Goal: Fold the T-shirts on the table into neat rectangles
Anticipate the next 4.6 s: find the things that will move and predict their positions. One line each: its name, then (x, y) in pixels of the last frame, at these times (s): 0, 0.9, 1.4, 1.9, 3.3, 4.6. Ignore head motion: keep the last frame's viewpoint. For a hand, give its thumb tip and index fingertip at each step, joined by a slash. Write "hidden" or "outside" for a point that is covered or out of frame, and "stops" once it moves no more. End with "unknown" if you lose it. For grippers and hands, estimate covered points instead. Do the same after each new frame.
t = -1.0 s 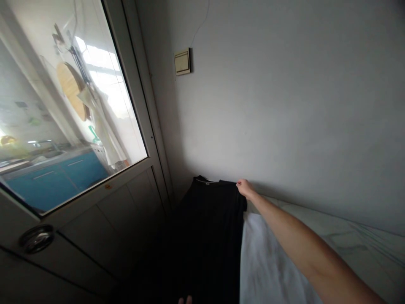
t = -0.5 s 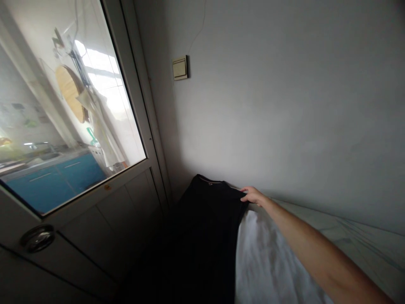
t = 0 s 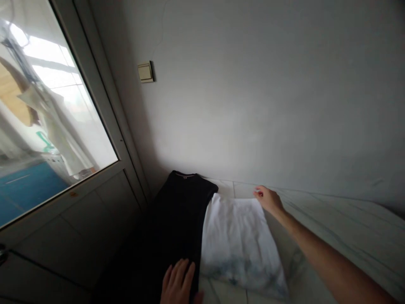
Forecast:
white printed T-shirt: (240, 243) (254, 233) (254, 228) hidden (267, 265) (163, 239)
right hand: (252, 192)/(253, 190) (290, 213)/(290, 210) (300, 206)/(293, 205) unknown

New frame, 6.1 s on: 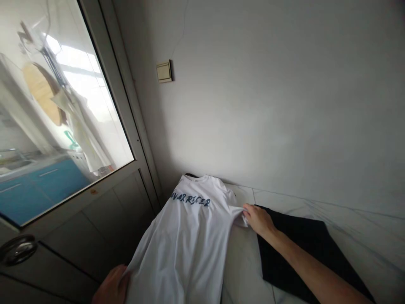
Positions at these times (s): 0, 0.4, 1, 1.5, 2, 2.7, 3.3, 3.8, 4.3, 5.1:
white printed T-shirt: (187, 245) (184, 260) (201, 266) (226, 275) stops
black T-shirt: (307, 249) (307, 249) (307, 249) (298, 252) (320, 261) outside outside hidden hidden (185, 205)
left hand: (122, 270)/(126, 276) (97, 262)/(99, 261) unknown
right hand: (245, 211)/(242, 210) (230, 199)/(224, 198) (232, 250)/(221, 242) (328, 238)/(333, 241) (340, 235)/(333, 231) (338, 238)/(334, 235) (321, 220)/(317, 220) outside/(404, 266) outside (213, 185)/(213, 180)

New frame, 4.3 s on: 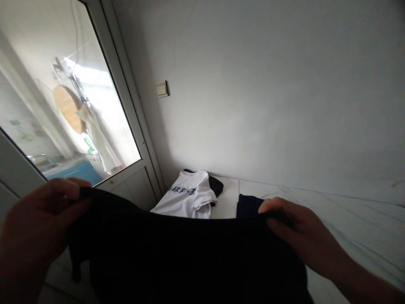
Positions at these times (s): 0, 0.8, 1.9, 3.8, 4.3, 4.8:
black T-shirt: (190, 266) (186, 215) (214, 184) stops
navy T-shirt: (249, 206) (249, 206) (265, 220) outside outside (177, 196)
left hand: (90, 199)/(70, 202) (173, 203)/(175, 197) (242, 203)/(240, 203) (209, 211)/(205, 210) (79, 240)/(90, 224) unknown
right hand: (259, 219)/(260, 218) (206, 177)/(205, 173) (288, 209)/(285, 209) (350, 260)/(356, 251) (269, 265)/(271, 268) (204, 144)/(203, 144)

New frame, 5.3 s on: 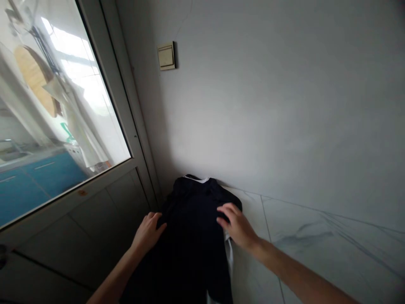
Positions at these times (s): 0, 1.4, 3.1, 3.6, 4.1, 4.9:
navy T-shirt: (187, 249) (180, 254) (180, 254) (173, 247) (185, 240) outside
left hand: (166, 222)/(165, 217) (185, 261)/(182, 239) outside/(201, 290) unknown
right hand: (219, 220)/(216, 212) outside (277, 250)/(269, 238) (225, 203)/(223, 203) (224, 190)/(224, 192) (402, 250)/(397, 252)

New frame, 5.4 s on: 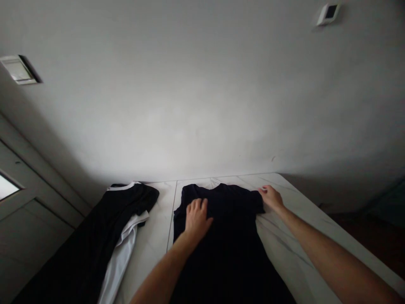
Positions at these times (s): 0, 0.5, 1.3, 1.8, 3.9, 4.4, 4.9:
navy T-shirt: (225, 249) (213, 238) (206, 220) (211, 242) (206, 250) (208, 249) (212, 255)
left hand: (213, 223)/(209, 205) (160, 199)/(158, 195) (181, 179)/(183, 175) (160, 258)/(158, 268) unknown
right hand: (258, 190)/(260, 189) (231, 183)/(230, 181) (222, 178)/(221, 174) (267, 269)/(270, 276) (155, 206)/(159, 203) (162, 194)/(162, 193) (183, 197)/(180, 191)

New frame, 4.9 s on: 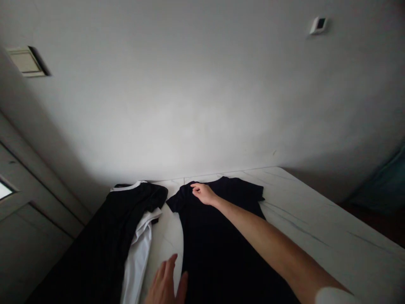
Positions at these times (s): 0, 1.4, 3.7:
navy T-shirt: (231, 245) (220, 227) (229, 251)
right hand: (196, 191)/(192, 186) (249, 187)/(258, 196) (263, 243)/(256, 235)

